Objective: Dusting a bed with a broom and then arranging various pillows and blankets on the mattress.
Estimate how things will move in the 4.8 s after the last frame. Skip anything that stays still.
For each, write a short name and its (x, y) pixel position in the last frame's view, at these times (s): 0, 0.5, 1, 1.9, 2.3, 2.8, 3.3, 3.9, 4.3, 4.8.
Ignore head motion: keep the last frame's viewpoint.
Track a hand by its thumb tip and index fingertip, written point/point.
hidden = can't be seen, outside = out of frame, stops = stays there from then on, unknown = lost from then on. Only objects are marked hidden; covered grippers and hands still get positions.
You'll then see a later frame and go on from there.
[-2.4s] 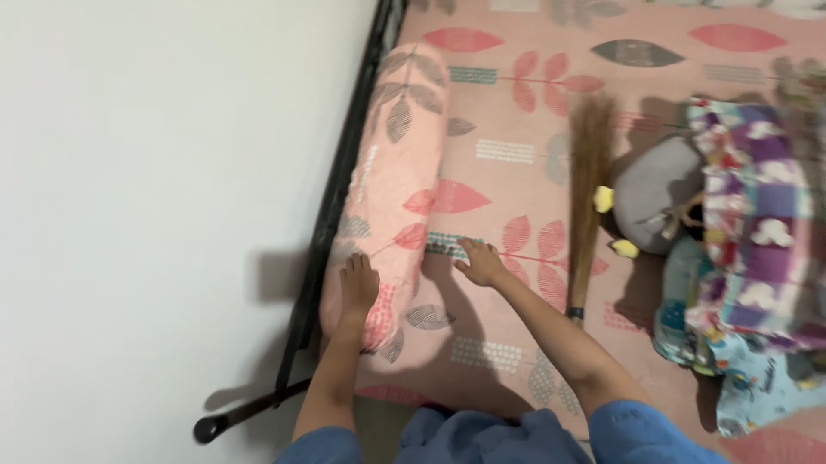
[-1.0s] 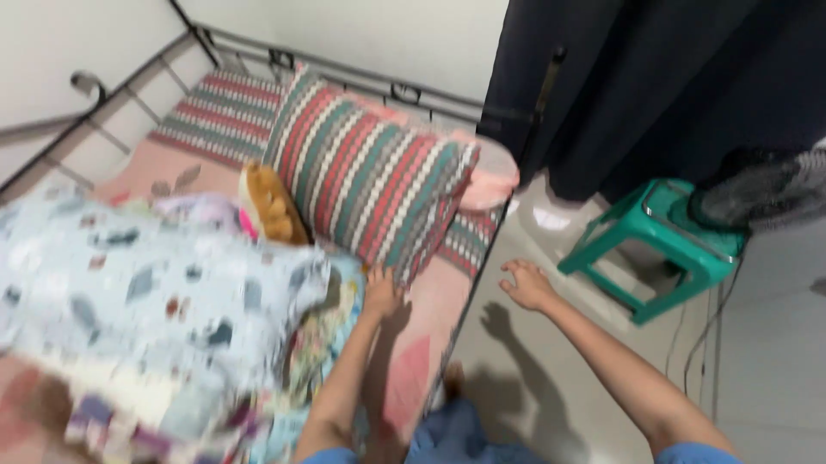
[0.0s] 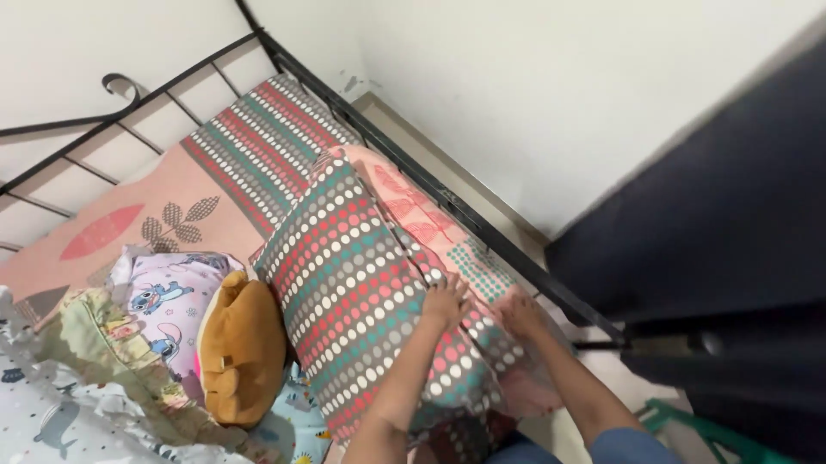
pink leaf-print bolster: (458, 258) (466, 254) (506, 283) outside outside outside outside outside outside outside
polka-dot striped pillows: (368, 303) (371, 301) (378, 299) (414, 374) stops
left hand: (478, 300)/(469, 281) (472, 308)/(460, 304) (443, 275)/(447, 282) (455, 430)/(440, 380) outside outside outside outside outside outside
right hand: (497, 304)/(510, 293) (471, 286)/(488, 277) (499, 277)/(508, 272) outside outside outside outside outside outside outside

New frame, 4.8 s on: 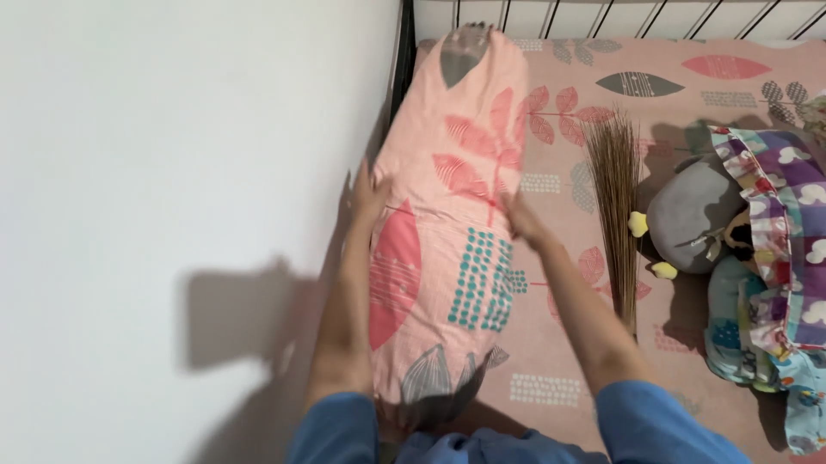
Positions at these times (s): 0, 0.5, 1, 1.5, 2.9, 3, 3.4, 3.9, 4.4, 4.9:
pink leaf-print bolster: (445, 219) (446, 230) (437, 211) (428, 227) (422, 230) stops
left hand: (390, 176)/(364, 160) (427, 194)/(400, 185) (413, 175)/(391, 163) (393, 216)/(375, 207) (452, 266)/(438, 246) (457, 271)/(438, 253) (596, 374)/(571, 347) outside/(814, 455) outside outside
right hand: (500, 187)/(511, 189) (481, 224)/(503, 246) (465, 208)/(473, 206) (455, 246)/(474, 256) (534, 332)/(548, 314) (554, 342)/(566, 325) (729, 438)/(727, 418) outside outside outside

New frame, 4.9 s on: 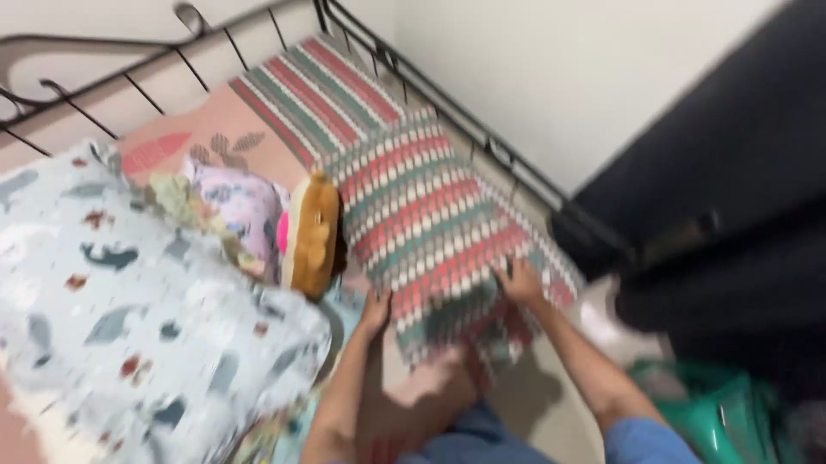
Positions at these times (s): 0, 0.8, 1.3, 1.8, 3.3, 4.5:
polka-dot striped pillows: (426, 238) (433, 219) (435, 214) (454, 228) outside outside
left hand: (392, 276)/(379, 277) (386, 239)/(375, 260) (372, 227)/(383, 248) (381, 233)/(385, 255) outside outside
right hand: (493, 264)/(509, 261) (471, 191)/(487, 191) (458, 189)/(473, 195) (478, 186)/(501, 197) outside/(170, 453) (67, 424)/(103, 408)

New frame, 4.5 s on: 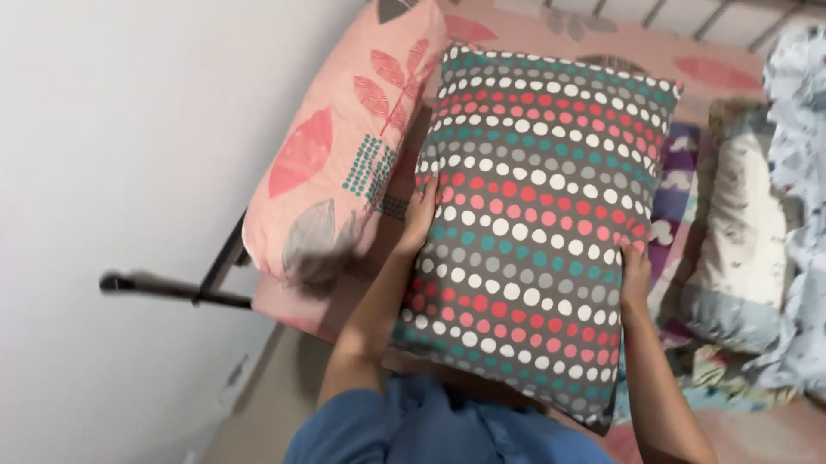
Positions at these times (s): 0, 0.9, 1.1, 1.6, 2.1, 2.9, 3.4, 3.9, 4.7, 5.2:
polka-dot striped pillows: (536, 226) (499, 229) (494, 231) (489, 227) (483, 211) (473, 195) stops
pale blue whale-print pillow: (798, 193) (798, 193) (798, 193) (798, 193) (798, 193) (798, 193) (798, 193) outside outside outside
small white bolster with blue ends: (746, 232) (746, 232) (746, 232) (746, 232) (746, 232) (746, 232) (746, 232) (746, 232) outside outside
left hand: (439, 168)/(432, 181) (446, 196)/(436, 216) (443, 166)/(428, 179) (454, 153)/(448, 153) (432, 183)/(416, 187) (464, 230)/(466, 202) (460, 251)/(460, 224) (578, 290)/(570, 248) (803, 315)/(767, 247) outside
right hand: (624, 235)/(618, 240) (567, 254)/(565, 265) (569, 215)/(560, 243) (551, 191)/(552, 203) (536, 211)/(534, 246) (512, 252)/(539, 234) (535, 287)/(563, 264) outside outside outside

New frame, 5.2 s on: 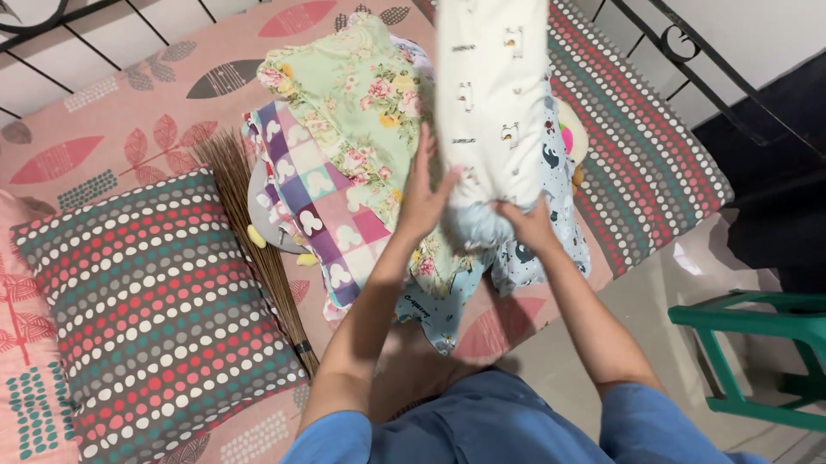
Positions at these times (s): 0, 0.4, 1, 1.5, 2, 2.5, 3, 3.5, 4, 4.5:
small white bolster with blue ends: (490, 110) (588, 107) (591, 166) (670, 288) stops
green floral ruffled pillow: (361, 129) (361, 129) (413, 129) (537, 117) (537, 121) (541, 121) (534, 133) stops
purple checkered ruffled pillow: (316, 200) (333, 205) (343, 169) (435, 106) (443, 131) stops
leopard-print folded blanket: (306, 219) (306, 219) (306, 219) (306, 219) (337, 166) (346, 161) (289, 161) (145, 274) (32, 257) (162, 269)
left hand: (458, 169)/(421, 132) (340, 218)/(292, 210) (371, 176)/(337, 143) (439, 136)/(406, 104) (350, 195)/(313, 211) (353, 161)/(341, 167) (245, 116)/(239, 113) outside outside (79, 400)/(103, 422)
right hand: (490, 209)/(508, 170) (600, 183)/(634, 153) (561, 206)/(604, 186) (586, 167)/(591, 166) (545, 182)/(574, 163) (540, 199)/(564, 179) (391, 254)/(384, 268) (200, 246)/(197, 255) (36, 287)/(48, 273) (149, 330)/(203, 314)

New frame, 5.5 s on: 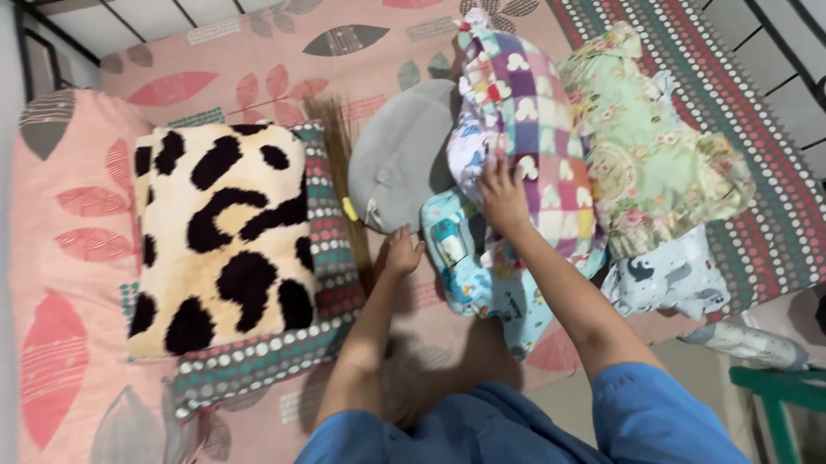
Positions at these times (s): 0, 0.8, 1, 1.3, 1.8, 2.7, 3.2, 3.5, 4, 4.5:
green floral ruffled pillow: (645, 148) (645, 148) (653, 171) (590, 162) (590, 162) (590, 162) (590, 162) (590, 162) (594, 149) (565, 220)
purple checkered ruffled pillow: (536, 142) (580, 121) (596, 113) (522, 162) (522, 162) (522, 162) (522, 162) (522, 162) (536, 152) (490, 209)
lilac cartoon-print pillow: (471, 142) (522, 105) (533, 96) (478, 127) stops
turquoise folded blanket with blue circles: (454, 247) (478, 234) (459, 205) (345, 175) (216, 240) (218, 231) (206, 232) stops
white and green animal-print blanket: hidden (487, 239) (487, 239) (487, 239) (487, 239) (487, 239) (450, 239) (448, 245) (440, 239) (351, 228)
left hand: (427, 239)/(410, 217) (495, 181)/(484, 186) (462, 128)/(451, 130) (216, 128)/(243, 95) outside/(16, 197) (110, 308)/(36, 308) (327, 270)/(293, 241) (462, 287)/(430, 235) (424, 206)/(424, 212) (258, 225)/(260, 219)
right hand: (483, 200)/(477, 178) (553, 194)/(561, 164) (563, 198)/(573, 178) (440, 257)/(391, 264) (302, 198)/(300, 180) (279, 288)/(300, 275) (418, 252)/(421, 232) (459, 227)/(445, 217) (534, 241)/(544, 237) (369, 359)/(333, 408)

